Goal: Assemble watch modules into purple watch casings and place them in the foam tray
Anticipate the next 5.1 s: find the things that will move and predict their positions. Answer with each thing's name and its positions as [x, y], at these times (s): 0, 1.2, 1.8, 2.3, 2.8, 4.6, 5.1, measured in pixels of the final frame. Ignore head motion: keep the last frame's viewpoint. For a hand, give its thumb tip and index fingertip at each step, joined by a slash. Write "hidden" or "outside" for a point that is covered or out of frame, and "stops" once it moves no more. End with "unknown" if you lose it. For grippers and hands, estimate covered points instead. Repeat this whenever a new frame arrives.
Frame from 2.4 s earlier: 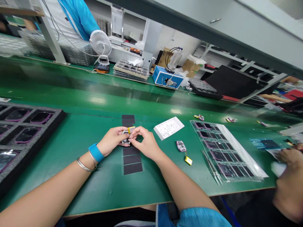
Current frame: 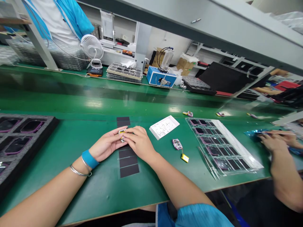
purple watch module with yellow battery: [122, 136] [124, 136] [99, 123] [23, 107] outside hidden hidden
purple watch module with yellow battery: [189, 113] [189, 113] [189, 113] [189, 113] [189, 113] [178, 109] [180, 98]
left hand: [124, 134]/[127, 126] [129, 138]/[132, 134] [104, 128]/[100, 117] [24, 112]/[25, 100] outside unknown
right hand: [125, 137]/[120, 137] [123, 142]/[122, 128] [133, 131]/[132, 127] [129, 134]/[129, 130] [125, 135]/[126, 133] [175, 102]/[176, 104] [174, 100]/[177, 99]

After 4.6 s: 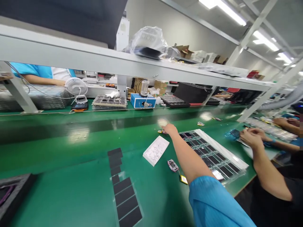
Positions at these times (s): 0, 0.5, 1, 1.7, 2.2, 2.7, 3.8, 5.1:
purple watch module with yellow battery: [164, 131] [161, 122] [126, 164] [115, 174] [115, 178] [115, 179] [118, 179] [121, 187]
right hand: [160, 123]/[161, 125] [158, 122]/[160, 120] [124, 171]/[126, 157] [121, 179]/[120, 178] [120, 182]/[118, 181] [119, 183]/[120, 182] [125, 176]/[123, 179] [123, 180]/[118, 177]

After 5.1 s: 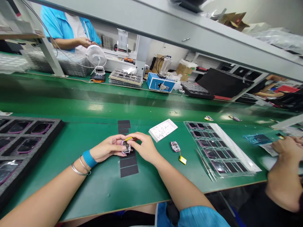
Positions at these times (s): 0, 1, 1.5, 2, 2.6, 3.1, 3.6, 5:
purple watch module with yellow battery: [126, 147] [123, 140] [123, 140] [124, 142] [123, 143] [124, 142] [124, 143] [124, 139]
left hand: [128, 148]/[130, 140] [126, 137]/[126, 133] [127, 138]/[127, 134] [129, 140]/[129, 136] [131, 140]/[130, 138] [129, 141]/[128, 136] [128, 142]/[129, 137] [127, 137]/[129, 133]
right hand: [129, 142]/[125, 138] [133, 145]/[132, 145] [134, 142]/[134, 145] [128, 143]/[131, 142] [128, 145]/[129, 142] [128, 139]/[129, 135] [128, 139]/[126, 137] [124, 143]/[123, 132]

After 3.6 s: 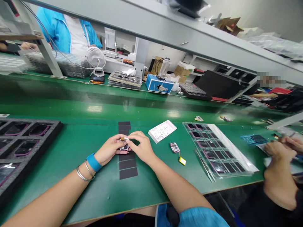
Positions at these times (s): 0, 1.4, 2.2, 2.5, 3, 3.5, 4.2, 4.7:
purple watch module with yellow battery: [124, 144] [123, 140] [123, 137] [117, 135] [118, 140] [119, 139] [107, 127] outside
left hand: [128, 143]/[129, 139] [127, 138]/[129, 134] [124, 134]/[128, 130] [122, 137]/[120, 129] [122, 143]/[117, 132] [122, 141]/[118, 132] [112, 127]/[104, 119] [10, 114]/[2, 102]
right hand: [128, 140]/[126, 138] [124, 144]/[123, 133] [126, 141]/[126, 130] [133, 133]/[133, 131] [132, 137]/[131, 134] [132, 139]/[129, 133] [132, 136]/[131, 133] [130, 138]/[130, 135]

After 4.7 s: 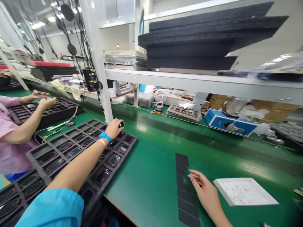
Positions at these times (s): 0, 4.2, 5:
pale pink watch module with yellow battery: hidden [189, 167] [176, 167]
left hand: [123, 128]/[123, 121] [192, 182]/[191, 166] [192, 175]/[189, 162]
right hand: [191, 176]/[189, 172] [189, 178]/[188, 176] [201, 173]/[199, 174]

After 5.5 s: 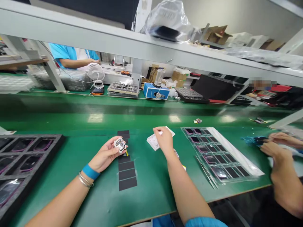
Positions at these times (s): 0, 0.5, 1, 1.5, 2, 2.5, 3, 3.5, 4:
pale pink watch module with yellow battery: [120, 145] [121, 148] [119, 144] [124, 152] [123, 154] [114, 146] [115, 146] [115, 146] [120, 150]
left hand: [120, 147]/[121, 138] [123, 151]/[123, 141] [120, 147]/[121, 138] [125, 154]/[128, 145] [129, 151]/[129, 149] [116, 143]/[117, 140] [116, 143]/[118, 141] [117, 143]/[118, 141] [125, 148]/[126, 144]
right hand: [154, 130]/[153, 131] [129, 147]/[128, 145] [130, 147]/[129, 141] [128, 147]/[126, 141] [127, 148]/[123, 144] [125, 152]/[122, 151] [123, 150]/[122, 151] [125, 149]/[124, 151] [123, 151]/[127, 148]

